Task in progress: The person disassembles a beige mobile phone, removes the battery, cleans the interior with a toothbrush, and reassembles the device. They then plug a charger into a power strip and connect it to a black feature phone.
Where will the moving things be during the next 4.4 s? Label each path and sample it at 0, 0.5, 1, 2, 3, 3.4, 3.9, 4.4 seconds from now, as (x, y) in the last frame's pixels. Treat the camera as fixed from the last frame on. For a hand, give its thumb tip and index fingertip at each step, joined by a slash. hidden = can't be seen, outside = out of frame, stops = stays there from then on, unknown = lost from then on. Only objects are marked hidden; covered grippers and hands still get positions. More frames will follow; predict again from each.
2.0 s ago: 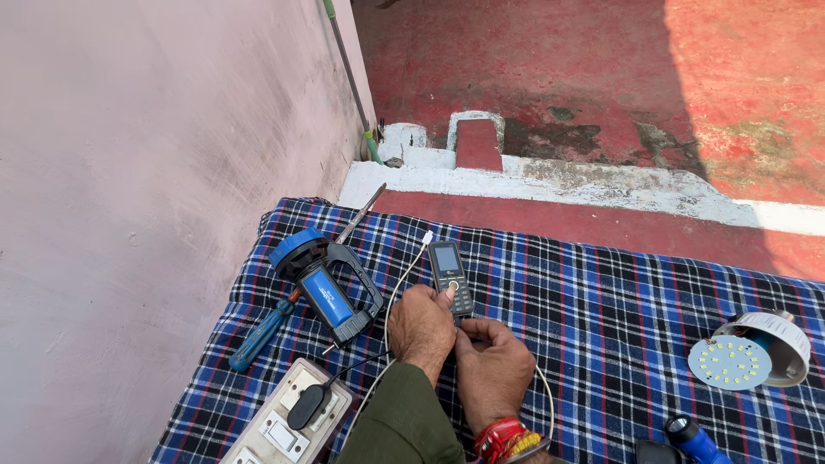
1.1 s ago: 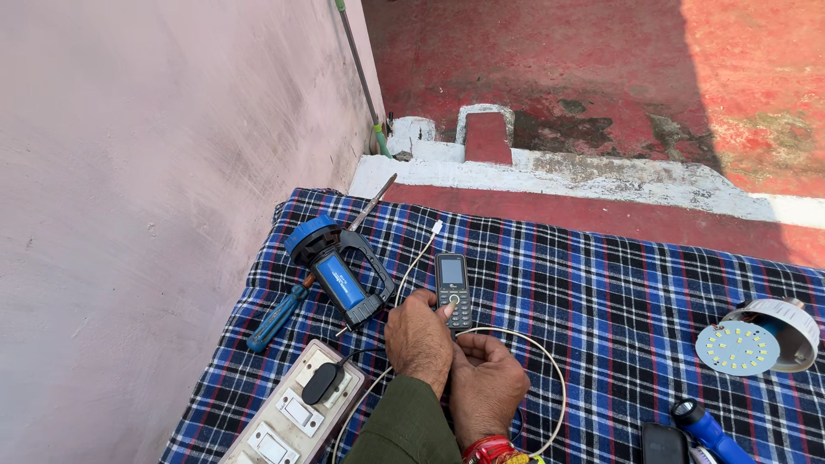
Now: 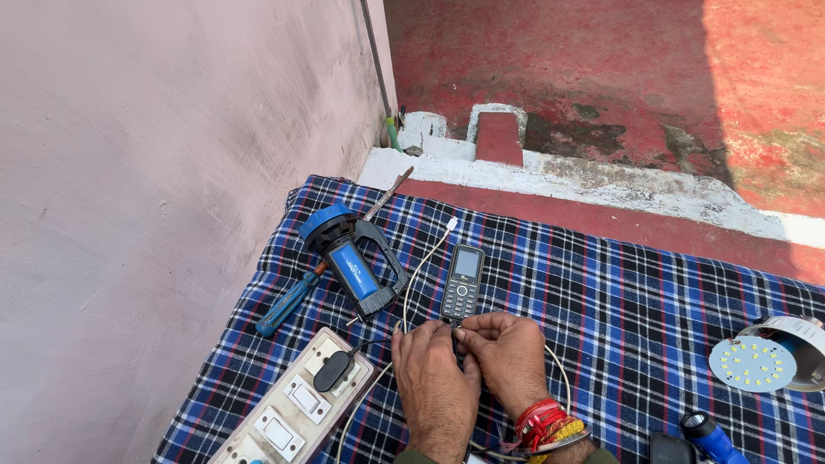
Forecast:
black feature phone: (463, 284) (465, 283) (457, 288) (443, 302) (434, 322) (432, 332) (451, 331) (449, 351)
left hand: (471, 360)/(446, 329) (465, 353)/(449, 328) (445, 344)/(436, 326) (433, 366)/(415, 339) (417, 388)/(408, 365) (412, 396)/(409, 377) (419, 387)/(411, 368) (416, 408)/(409, 382)
right hand: (463, 332)/(467, 326) (462, 277)/(471, 241) (453, 288)/(459, 253) (452, 298)/(457, 266) (441, 325)/(447, 285) (438, 332)/(445, 286) (470, 305)/(462, 294) (466, 316)/(455, 311)

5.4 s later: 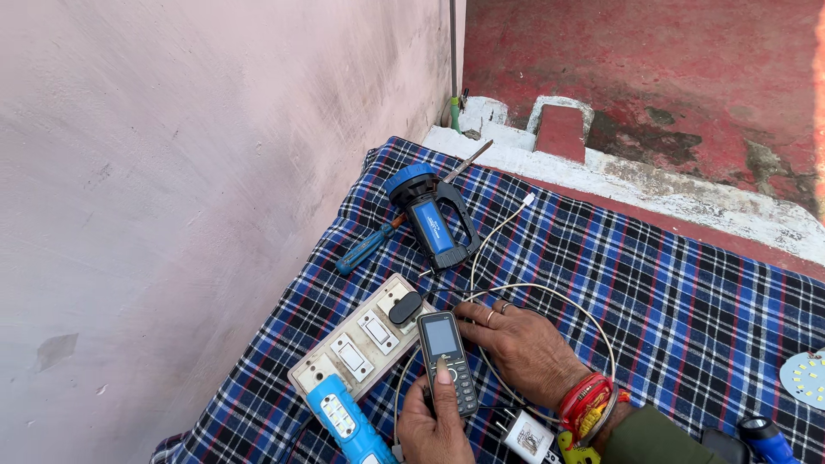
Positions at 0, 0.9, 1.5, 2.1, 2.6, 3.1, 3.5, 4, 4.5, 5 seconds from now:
black feature phone: (446, 363) (482, 351) (475, 339) (485, 312) (480, 312) (480, 313) (482, 311) (476, 318) stops
white USB cable: (522, 286) (633, 345) (619, 332) stops
left hand: (443, 371)/(456, 381) (476, 355)/(485, 375) (470, 352)/(466, 357) (469, 379)/(459, 369) (464, 372)/(457, 370) (462, 371)/(458, 368) (457, 365)/(448, 355) (458, 370)/(445, 356) (478, 402)/(431, 377) (476, 392)/(428, 368)
right hand: (484, 336)/(458, 321) (569, 378)/(550, 362) (480, 322)/(495, 301) (496, 294)/(505, 281) (493, 296)/(507, 279) (492, 298)/(506, 280) (492, 299)/(509, 281) (486, 311)/(508, 287) stops

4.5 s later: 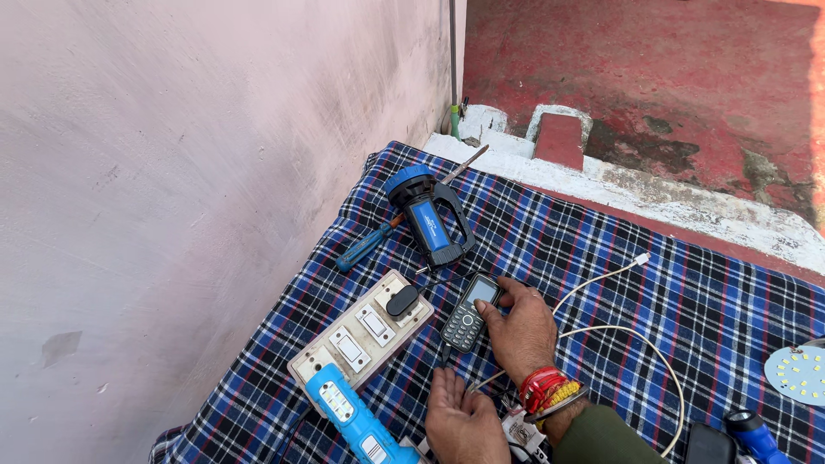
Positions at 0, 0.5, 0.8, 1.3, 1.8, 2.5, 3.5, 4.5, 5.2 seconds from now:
black feature phone: (470, 313) (469, 316) (475, 312) (488, 291) (486, 290) (483, 286) (477, 290) (482, 287) (487, 289)
left hand: (476, 399)/(430, 375) (474, 388)/(427, 366) (481, 383)/(433, 357) (488, 361)/(441, 328) (499, 363)/(451, 326) (437, 363)/(411, 330) (397, 386)/(367, 309) (394, 384)/(358, 310) (497, 399)/(454, 344)
right hand: (479, 308)/(502, 286) (478, 306)/(503, 286) (485, 304)/(512, 287) (498, 289)/(525, 278) (496, 287)/(524, 276) (488, 295)/(522, 264) (462, 333)/(490, 271) (473, 318)/(489, 280) (494, 292)/(520, 266)

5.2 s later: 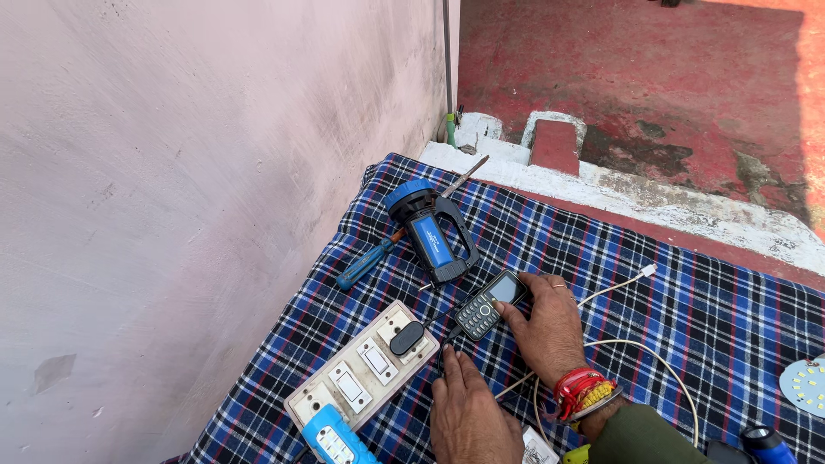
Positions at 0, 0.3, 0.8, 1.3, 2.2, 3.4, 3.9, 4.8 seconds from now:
black charger with thin cable: (406, 338) (406, 338) (406, 338) (406, 338) (406, 338) (399, 341) (403, 376) (409, 382)
white power strip: (362, 371) (362, 371) (362, 371) (362, 371) (362, 371) (366, 367) (373, 400) (392, 403)
left hand: (502, 420)/(456, 361) (499, 411)/(456, 357) (487, 401)/(458, 363) (490, 396)/(460, 355) (489, 395)/(472, 358) (382, 417)/(346, 344) (381, 456)/(347, 373) (443, 345)/(439, 326)
right hand: (496, 307)/(523, 279) (495, 307)/(520, 277) (493, 311)/(518, 279) (492, 309)/(516, 277) (487, 301)/(505, 264) (453, 402)/(451, 393) (444, 386)/(444, 380) (489, 310)/(532, 268)

